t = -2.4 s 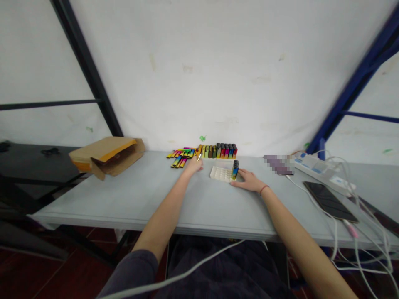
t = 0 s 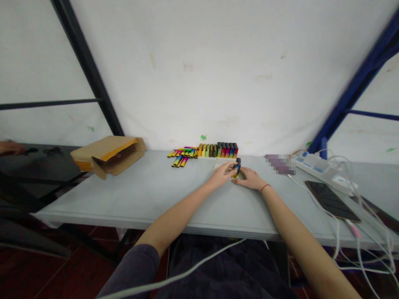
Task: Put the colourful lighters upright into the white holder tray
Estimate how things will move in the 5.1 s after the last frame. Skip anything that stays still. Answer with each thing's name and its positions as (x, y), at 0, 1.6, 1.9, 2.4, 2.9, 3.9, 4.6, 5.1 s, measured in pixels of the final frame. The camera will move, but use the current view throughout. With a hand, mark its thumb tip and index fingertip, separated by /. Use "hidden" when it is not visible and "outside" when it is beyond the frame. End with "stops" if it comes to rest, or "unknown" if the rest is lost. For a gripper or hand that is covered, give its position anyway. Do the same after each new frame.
blue gradient lighter: hidden hidden (211, 163) (209, 163) (207, 163) (233, 162) stops
purple gradient lighter: (183, 162) (183, 162) (183, 162) (183, 162) (183, 162) (183, 162) (183, 162) (195, 161)

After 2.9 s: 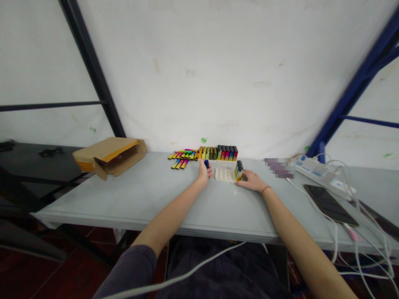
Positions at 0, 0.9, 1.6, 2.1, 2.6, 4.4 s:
blue gradient lighter: (207, 165) (233, 165) stops
purple gradient lighter: (184, 164) (184, 164) (184, 164) (195, 163) (207, 162) (204, 162)
left hand: (204, 157)/(209, 165) (233, 161)/(235, 161) (226, 162)/(227, 160) unknown

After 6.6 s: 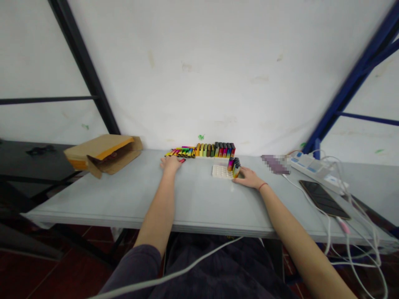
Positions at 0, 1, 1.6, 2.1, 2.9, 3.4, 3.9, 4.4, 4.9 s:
red gradient lighter: (182, 161) (205, 160) (204, 162) (203, 161) (203, 160) (228, 165) (231, 168) stops
blue gradient lighter: (172, 162) (172, 162) (172, 162) (172, 162) (172, 162) (172, 162) (172, 162) (172, 162) (189, 160)
left hand: (183, 161)/(181, 161) (207, 154)/(208, 156) (202, 151)/(205, 159) (202, 152)/(205, 160) (202, 153)/(206, 158) (228, 165)/(229, 162) (229, 167)/(232, 162) (219, 161)/(219, 152) (183, 153)/(182, 159)

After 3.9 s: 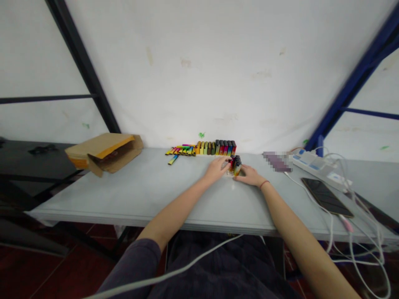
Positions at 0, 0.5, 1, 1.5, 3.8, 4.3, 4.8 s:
blue gradient lighter: (173, 159) (173, 159) (189, 158) (206, 156) (221, 161) (230, 167) (230, 168)
left hand: (230, 165)/(233, 160) (220, 159)/(220, 150) (183, 151)/(183, 157) (203, 147)/(208, 154) (225, 160)/(226, 158) (230, 168)/(231, 162) (226, 163)/(230, 158)

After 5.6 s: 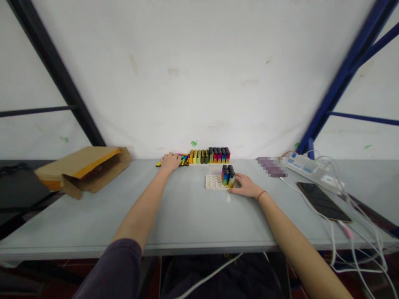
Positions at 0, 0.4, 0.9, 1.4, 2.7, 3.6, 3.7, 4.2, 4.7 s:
blue gradient lighter: hidden hidden hidden (180, 164) (186, 169) (179, 172) (179, 171) (175, 171) (175, 171)
red gradient lighter: hidden hidden hidden hidden (164, 162) (164, 162) (164, 162) (159, 166) (154, 171)
pink gradient lighter: hidden hidden hidden hidden (169, 161) (169, 161) (169, 161) (169, 161) (158, 170)
left hand: (180, 157)/(179, 157) (183, 160)/(181, 156) (184, 160)/(182, 156) (179, 168)/(180, 160) (187, 170)/(186, 169) (179, 177)/(179, 173) (180, 175)/(179, 171) (165, 164)/(170, 161) (160, 177)/(161, 173)

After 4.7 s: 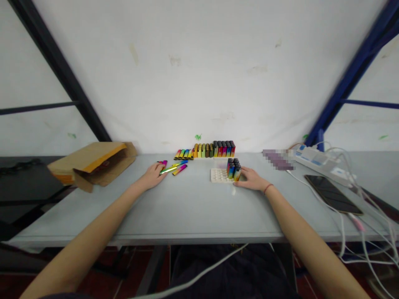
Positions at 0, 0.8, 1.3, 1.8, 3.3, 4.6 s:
green gradient lighter: (168, 169) (189, 160) (197, 161) (192, 166) (232, 173) (232, 172)
magenta gradient lighter: (180, 169) (180, 169) (180, 169) (180, 169) (180, 169) (202, 170)
left hand: (166, 171)/(166, 167) (188, 153)/(189, 158) (196, 151)/(200, 162) (189, 159)/(192, 168) (233, 173)/(234, 168) (203, 155)/(204, 164)

